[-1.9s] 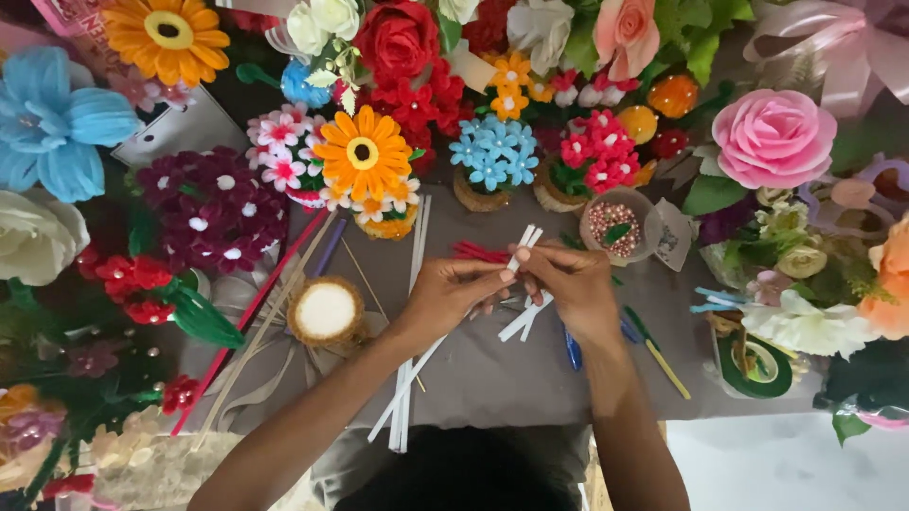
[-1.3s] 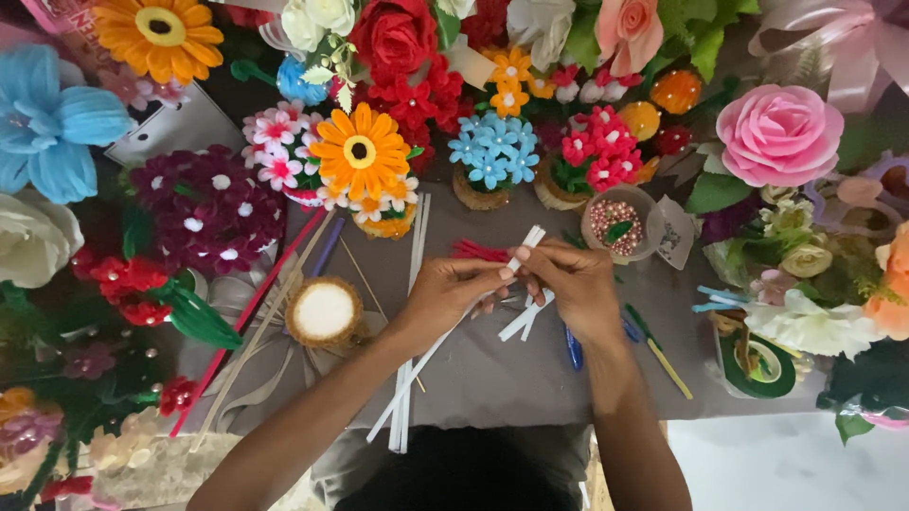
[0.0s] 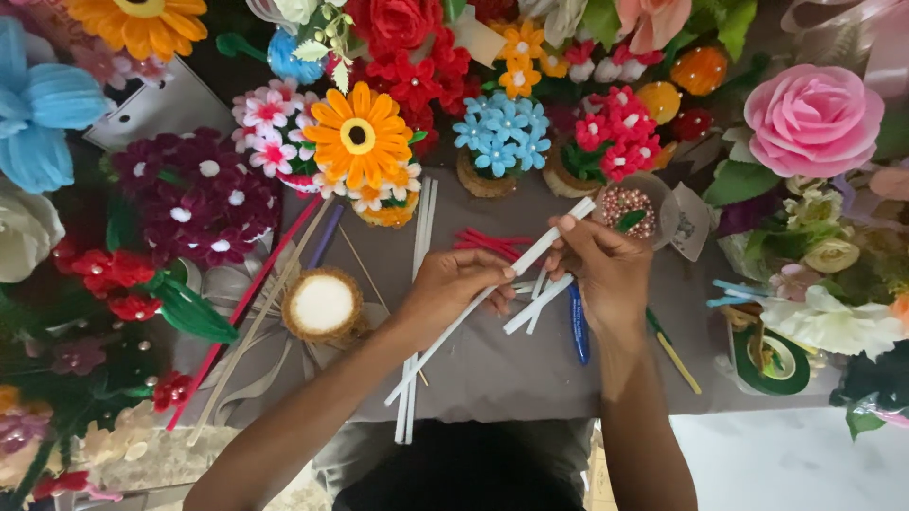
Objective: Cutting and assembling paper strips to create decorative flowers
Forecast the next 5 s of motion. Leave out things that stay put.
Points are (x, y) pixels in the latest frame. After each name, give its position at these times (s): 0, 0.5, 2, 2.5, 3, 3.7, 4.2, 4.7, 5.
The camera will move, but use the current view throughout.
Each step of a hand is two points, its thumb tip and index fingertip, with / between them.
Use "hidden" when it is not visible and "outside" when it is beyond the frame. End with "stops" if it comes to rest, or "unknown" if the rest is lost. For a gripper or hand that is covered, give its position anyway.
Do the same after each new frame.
blue-handled wire cutters: (578, 322) (578, 322) (556, 286) (562, 288) (564, 295) (553, 303) (508, 333) (523, 324) (523, 324)
long white pipe cleaner: (483, 298) (468, 280) (517, 251) (518, 255) (512, 264) (457, 302) (400, 349) (387, 369) (401, 361)
left hand: (512, 275)/(516, 269) (492, 248)/(493, 244) (515, 255)/(518, 259) (519, 258)/(522, 262) (512, 268)/(515, 261) (501, 243)/(500, 252) (501, 241)/(504, 244) (500, 264)/(500, 216) (517, 243)/(512, 237)
right hand: (563, 219)/(556, 222) (547, 225)/(542, 236) (563, 314)/(559, 285) (568, 316)/(566, 284) (563, 311)/(554, 284) (546, 322)/(545, 309) (493, 360)/(523, 297) (324, 345)/(322, 244) (311, 341)/(321, 258)

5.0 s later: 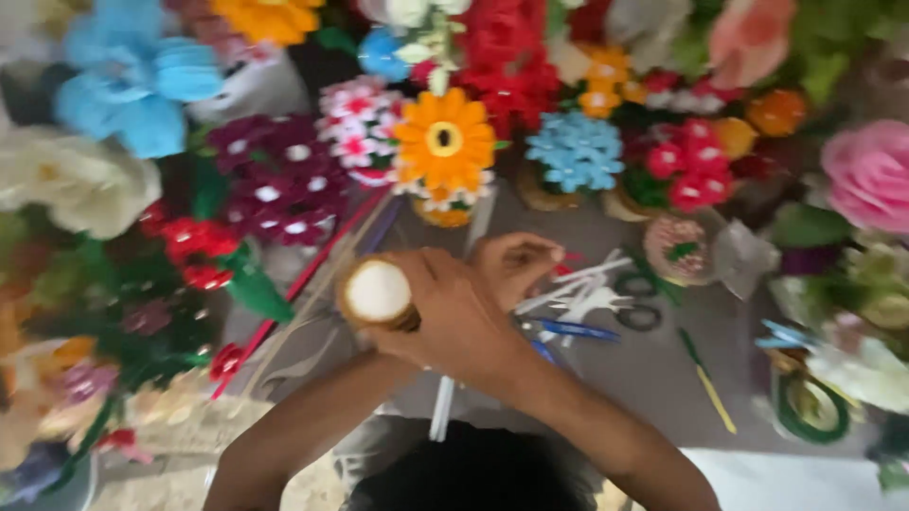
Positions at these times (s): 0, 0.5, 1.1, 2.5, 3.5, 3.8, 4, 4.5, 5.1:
small brown pot with white top: (378, 292) (713, 289) (746, 350) outside (886, 411) stops
long white pipe cleaner: (439, 359) (465, 348) (456, 346) (471, 334) (514, 304) (492, 285) (486, 298) (493, 315) (517, 316)
left hand: (565, 255)/(559, 248) (574, 257)/(574, 262) (557, 251)/(556, 252) (559, 249)/(557, 250) (533, 216)/(535, 217) (512, 205)/(521, 206) (528, 225)/(537, 227) (549, 255)/(556, 252) (529, 225)/(537, 228)
right hand: (366, 329)/(382, 249) (702, 331)/(768, 266) (713, 370)/(794, 340) (892, 407)/outside (502, 335)/(500, 346) (600, 442)/(600, 468) (614, 436)/(614, 441) (606, 279)/(597, 269) (531, 341)/(524, 319)

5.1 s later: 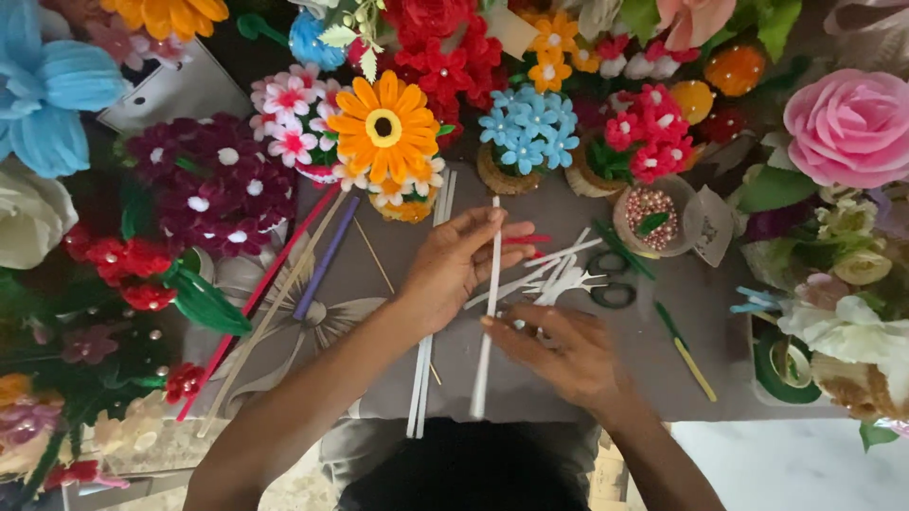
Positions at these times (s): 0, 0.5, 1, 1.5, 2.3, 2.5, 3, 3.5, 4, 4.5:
long white pipe cleaner: (490, 309) (516, 296) (511, 290) (511, 290) (511, 301) (509, 307) (506, 289) (539, 243) (545, 238) (553, 231)
left hand: (498, 214)/(508, 216) (527, 232)/(532, 223) (533, 239)/(540, 230) (531, 241)/(536, 236) (542, 260)/(548, 254) (542, 269)/(549, 264) (532, 261)/(542, 251) (530, 256)/(541, 242) (518, 260)/(538, 249) (516, 266)/(536, 255)
right hand: (504, 336)/(495, 313) (533, 268)/(523, 286) (523, 276)/(518, 297) (520, 276)/(519, 301) (560, 254)/(551, 243) (558, 264)/(552, 252) (549, 244)/(548, 243) (564, 227)/(562, 226) (578, 216)/(576, 217) (595, 210)/(594, 208)

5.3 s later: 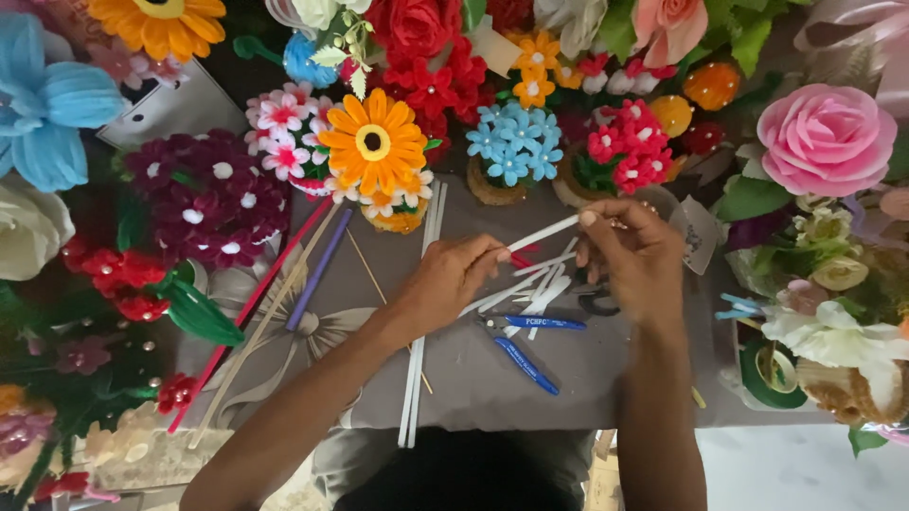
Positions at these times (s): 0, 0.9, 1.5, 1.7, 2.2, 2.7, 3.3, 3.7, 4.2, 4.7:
blue-handled wire cutters: (521, 339) (521, 339) (552, 301) (538, 294) (540, 292) (542, 298) (546, 302) (578, 302) (561, 293) (534, 317)
long white pipe cleaner: (541, 234) (499, 272) (510, 246) (512, 248) (513, 250) (489, 283) (480, 282) (515, 253) (490, 280) (490, 280)
left hand: (501, 255)/(507, 263) (500, 243)/(505, 226) (509, 256)/(513, 241) (508, 254)/(509, 239) (513, 259)/(514, 247) (510, 257)/(517, 251) (511, 250)/(516, 249) (519, 253)/(525, 243) (486, 250)/(490, 250) (361, 309)/(376, 302)
right hand: (585, 217)/(585, 216) (511, 372)/(533, 314) (610, 335)/(548, 312) (566, 305)/(531, 305) (561, 295)/(531, 317) (565, 290)/(554, 327) (569, 298)/(563, 332) (581, 318)/(587, 300) (515, 328)/(539, 288) (423, 341)/(410, 341)

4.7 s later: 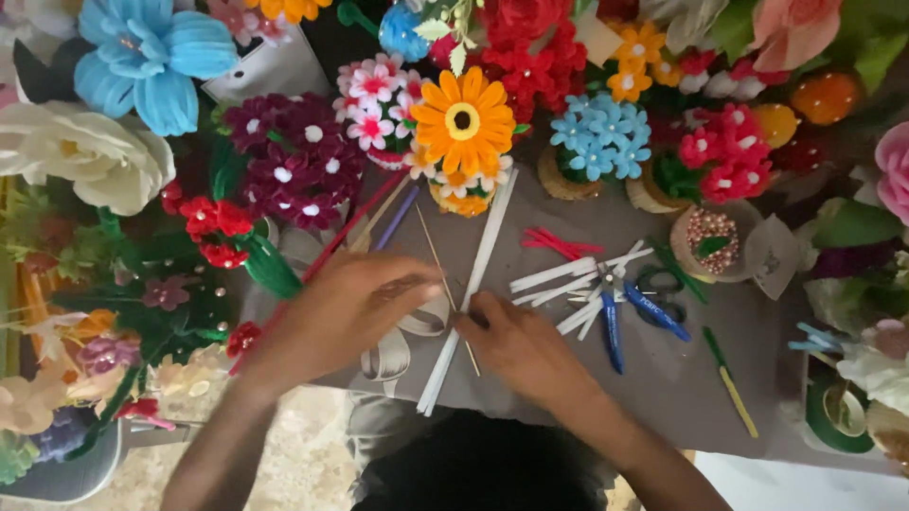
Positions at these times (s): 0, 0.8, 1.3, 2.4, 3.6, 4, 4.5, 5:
long white pipe cleaner: (469, 291) (465, 304) (455, 312) (389, 360) (490, 331) (487, 328) (517, 325) (543, 316)
long white pipe cleaner: (476, 291) (469, 304) (466, 315) (436, 288) (528, 204) stops
short white pipe cleaner piece: hidden hidden hidden hidden (556, 273) (556, 273) (560, 271) (590, 251)
left hand: (430, 286)/(444, 282) (401, 329)/(412, 300) (469, 279)/(470, 299) (382, 383)/(384, 412) (534, 247)/(537, 249) (544, 257)/(544, 258) (558, 254)/(560, 253) (582, 258)/(583, 256)
right hand: (474, 326)/(460, 324) (481, 333)/(472, 315) (498, 338)/(473, 335) (442, 311)/(435, 296) (598, 285)/(591, 267) (557, 296)/(552, 283) (577, 275)/(574, 265) (600, 242)/(600, 241)

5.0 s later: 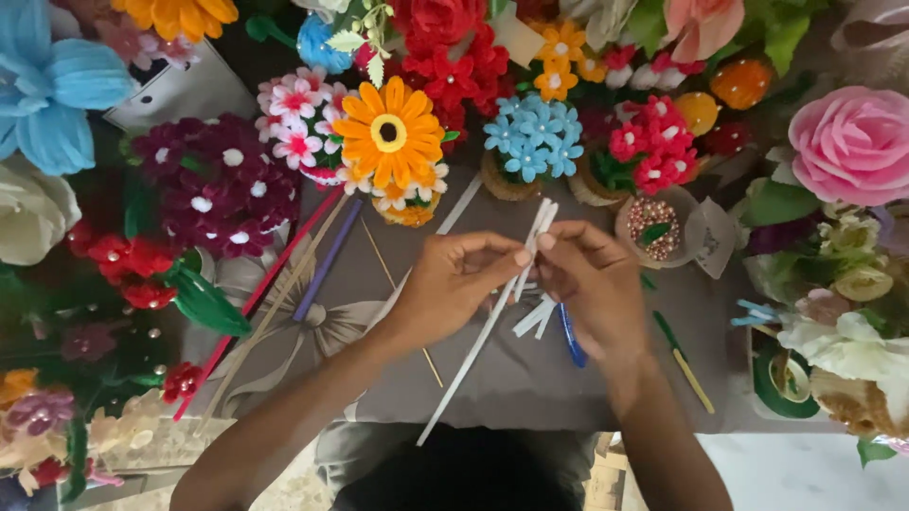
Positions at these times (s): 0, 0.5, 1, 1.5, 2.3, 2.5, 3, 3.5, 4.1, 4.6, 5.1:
long white pipe cleaner: (490, 321) (473, 327) (464, 330) (457, 337) (459, 333) (460, 328) (460, 331) (480, 312) (489, 297) (480, 284) (479, 296)
short white pipe cleaner piece: (535, 248) (535, 237) (529, 246) (535, 260) (527, 260) (522, 256) (525, 257) (548, 245) (563, 236) (572, 233) (562, 257)
left hand: (525, 258)/(528, 255) (528, 258)/(527, 256) (520, 268)/(522, 262) (519, 279)/(524, 275) (519, 269)/(525, 265) (519, 263)/(522, 257) (520, 268)/(530, 260) (522, 272)/(526, 262) (520, 279)/(521, 275) (507, 267)/(507, 260) (513, 281)/(516, 273)
right hand: (544, 239)/(544, 238) (549, 227)/(554, 219) (541, 231)/(545, 230) (555, 238)/(557, 243) (555, 233)/(554, 235) (542, 247)/(537, 245) (534, 244)/(525, 243) (561, 226)/(558, 242) (578, 215)/(572, 225) (588, 215)/(580, 221) (559, 342)/(608, 297)

